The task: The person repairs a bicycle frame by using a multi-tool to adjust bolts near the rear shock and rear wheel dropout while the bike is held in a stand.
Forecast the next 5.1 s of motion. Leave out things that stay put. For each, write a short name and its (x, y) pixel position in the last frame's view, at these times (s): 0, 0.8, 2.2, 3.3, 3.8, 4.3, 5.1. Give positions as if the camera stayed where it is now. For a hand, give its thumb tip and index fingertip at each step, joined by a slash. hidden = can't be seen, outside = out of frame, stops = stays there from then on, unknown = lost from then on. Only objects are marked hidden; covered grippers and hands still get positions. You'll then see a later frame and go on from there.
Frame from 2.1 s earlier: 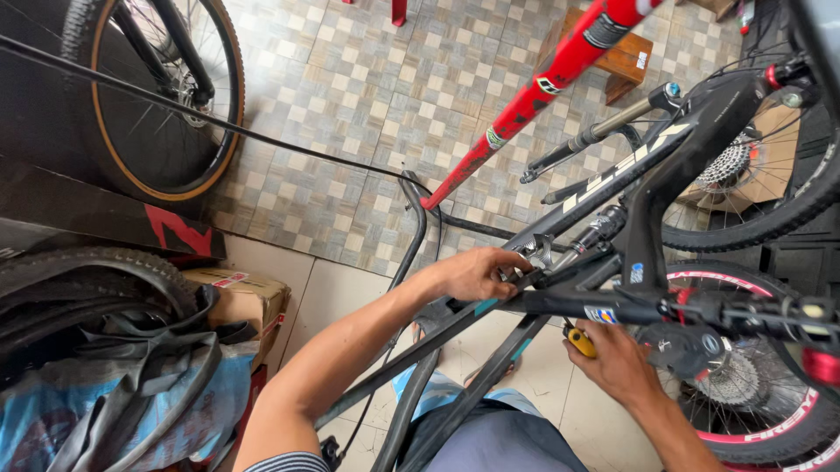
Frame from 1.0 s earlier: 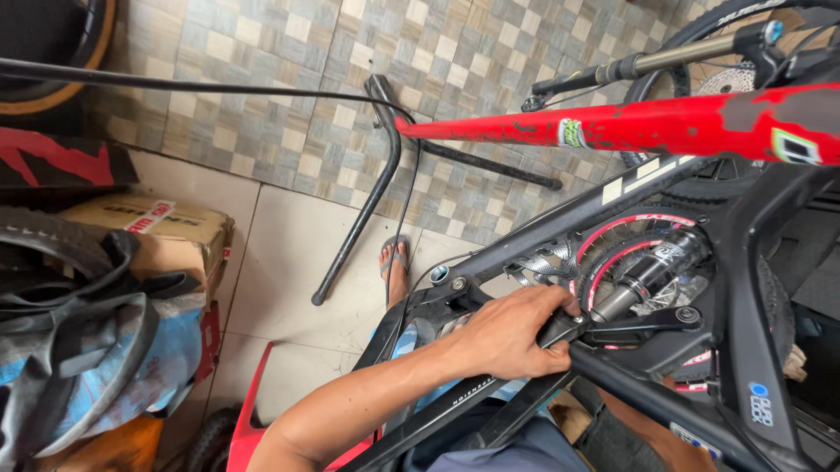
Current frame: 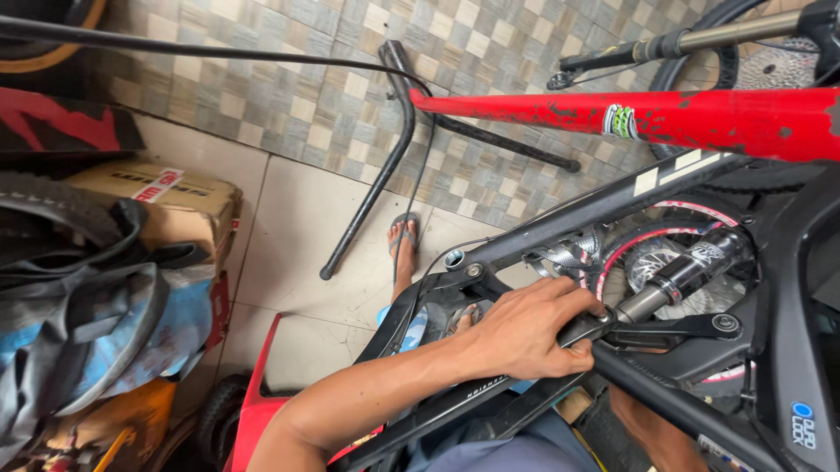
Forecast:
yellow folding multi-tool: hidden (588, 371) (484, 326) (488, 331) (475, 314) (455, 317) hidden
left hand: (583, 355)/(596, 311) (566, 342)/(584, 305) outside (432, 284)/(437, 258) (435, 276)/(434, 259) (440, 286)/(433, 264) (442, 287)/(437, 272)
right hand: (615, 373)/(623, 361) (572, 384)/(571, 335) (470, 327)/(464, 295) (473, 320)/(463, 292) (462, 286)/(461, 294) (446, 296)/(448, 310) (427, 289)/(437, 284)

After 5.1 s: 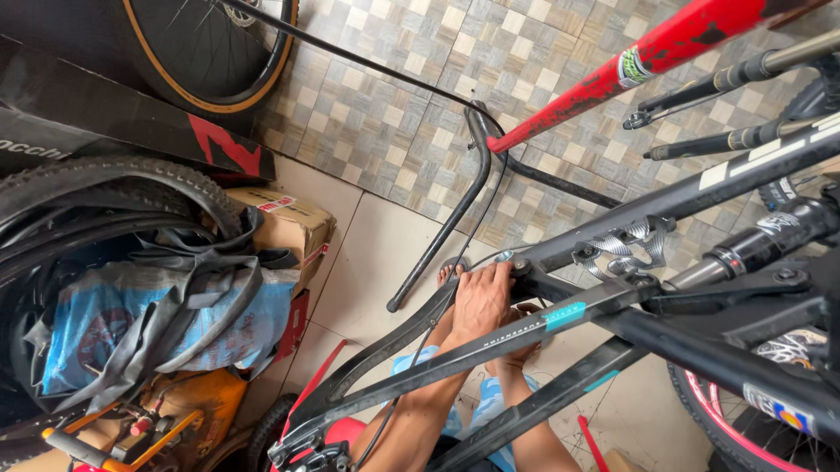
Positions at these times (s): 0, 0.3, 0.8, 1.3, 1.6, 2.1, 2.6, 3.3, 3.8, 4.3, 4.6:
yellow folding multi-tool: hidden hidden (552, 320) (530, 339) (546, 344) (538, 340) (524, 353) (733, 464) outside outside outside
left hand: (511, 281)/(508, 266) (511, 283)/(503, 282) (511, 280)/(503, 265) (505, 274)/(494, 263) (506, 270)/(496, 259) (505, 278)/(496, 270) (492, 292)/(504, 259) (489, 368)/(491, 338) outside outside outside
right hand: (496, 306)/(506, 306) (495, 299)/(500, 300) (536, 309)/(535, 312) (524, 307)/(518, 315) (529, 319)/(535, 329) (526, 323)/(526, 333) (518, 323)/(516, 334) (764, 434)/(750, 438) outside outside outside

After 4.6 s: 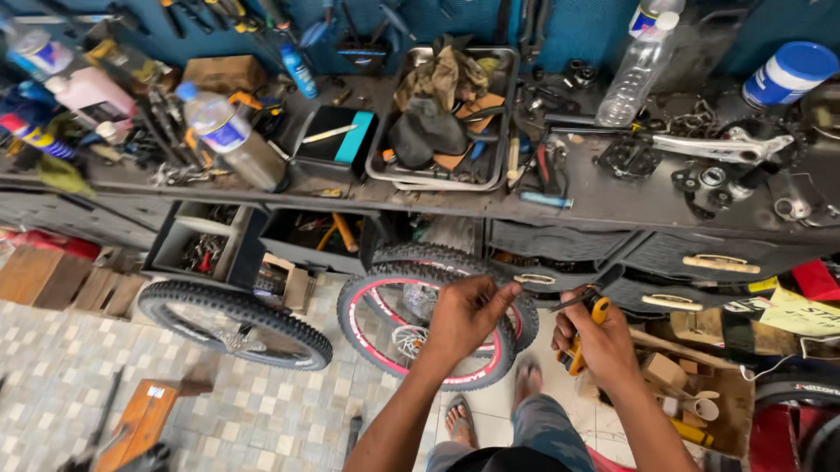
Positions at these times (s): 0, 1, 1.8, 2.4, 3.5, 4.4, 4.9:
yellow folding multi-tool: (587, 330) (541, 247) (358, 433) outside outside outside outside
left hand: (516, 292)/(499, 305) (527, 205)/(525, 183) outside outside outside outside outside
right hand: (569, 305)/(566, 303) (524, 232)/(528, 241) (325, 425)/(327, 424) outside outside outside outside

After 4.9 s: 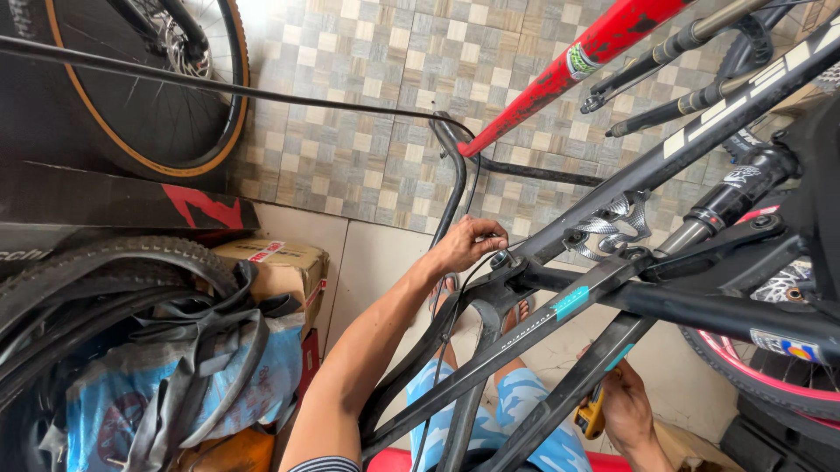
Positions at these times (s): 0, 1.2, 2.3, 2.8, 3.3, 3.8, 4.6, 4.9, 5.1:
yellow folding multi-tool: (593, 409) (544, 393) (537, 396) (546, 398) (534, 393) (511, 364) (515, 345) (540, 354) (540, 361)
L-shaped hex key: (500, 245) (480, 247) hidden hidden hidden hidden hidden hidden hidden
left hand: (508, 244)/(505, 239) (482, 238)/(464, 247) (448, 253)/(430, 268) (468, 259)/(438, 270) (454, 266)/(433, 272) (416, 289)/(405, 291) (418, 301)/(414, 295) (466, 295)/(467, 287) (466, 255)/(473, 259)
right hand: (602, 366)/(582, 358) (551, 333)/(538, 340) (537, 330)/(523, 330) (542, 336)/(527, 343) (534, 338)/(524, 332) (505, 347)/(496, 364) (511, 347)/(524, 334) (545, 376)/(548, 334) (548, 380)/(549, 352)

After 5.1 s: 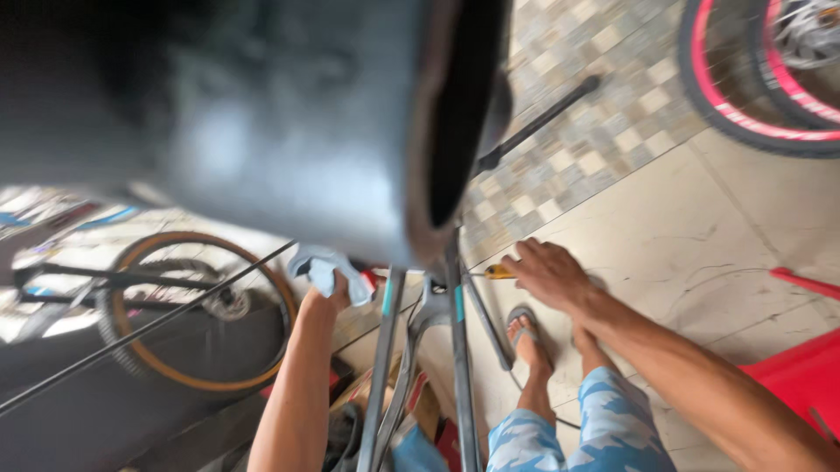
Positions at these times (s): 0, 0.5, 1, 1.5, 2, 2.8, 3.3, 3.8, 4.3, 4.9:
yellow folding multi-tool: (501, 271) (504, 265) (506, 258) (490, 267) (526, 269) (537, 244) (552, 223) (554, 198) (554, 225) (565, 215)
left hand: (360, 249)/(376, 247) (386, 228)/(389, 227) (389, 260)/(398, 272) (382, 271)/(382, 251) (382, 221)/(392, 227) (408, 258)/(402, 243) (432, 200)/(428, 195) (448, 208)/(455, 221) (449, 200)/(459, 204) (446, 197)/(454, 199)
right hand: (519, 279)/(504, 261) (523, 274)/(512, 239) (495, 260)/(488, 249) (502, 266)/(495, 256) (503, 267)/(513, 269) (508, 239)/(518, 249) (530, 219)/(536, 225) (546, 211)/(554, 203) (540, 206)/(537, 200) (549, 202)/(555, 201)

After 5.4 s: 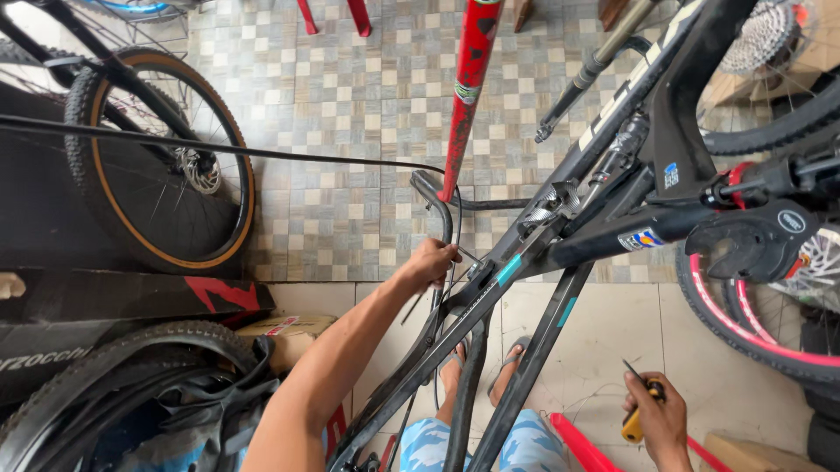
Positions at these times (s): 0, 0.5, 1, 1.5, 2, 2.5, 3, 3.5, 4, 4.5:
yellow folding multi-tool: (640, 412) (566, 373) (414, 171) (443, 195) (468, 217) (481, 231) (492, 232) (481, 224) (479, 235) (477, 256)
L-shaped hex key: (436, 273) (432, 253) (436, 249) (447, 254) (449, 251) (452, 251) (447, 253) (445, 255) (414, 255) (422, 294)
left hand: (456, 243)/(458, 261) (434, 233)/(440, 234) (427, 237)/(428, 231) (432, 241)/(435, 235) (459, 257)/(469, 252) (460, 259)/(468, 256) (457, 256)/(455, 261) (454, 257)/(451, 263) (428, 260)/(431, 257) (425, 305)/(430, 306)
right hand: (627, 375)/(631, 382) (537, 349)/(540, 364) (369, 227)/(370, 223) (405, 234)/(396, 237) (425, 237)/(428, 233) (438, 241)/(449, 243) (467, 226)/(461, 211) (446, 225)/(462, 229) (464, 256)/(469, 242) (482, 266)/(465, 264)

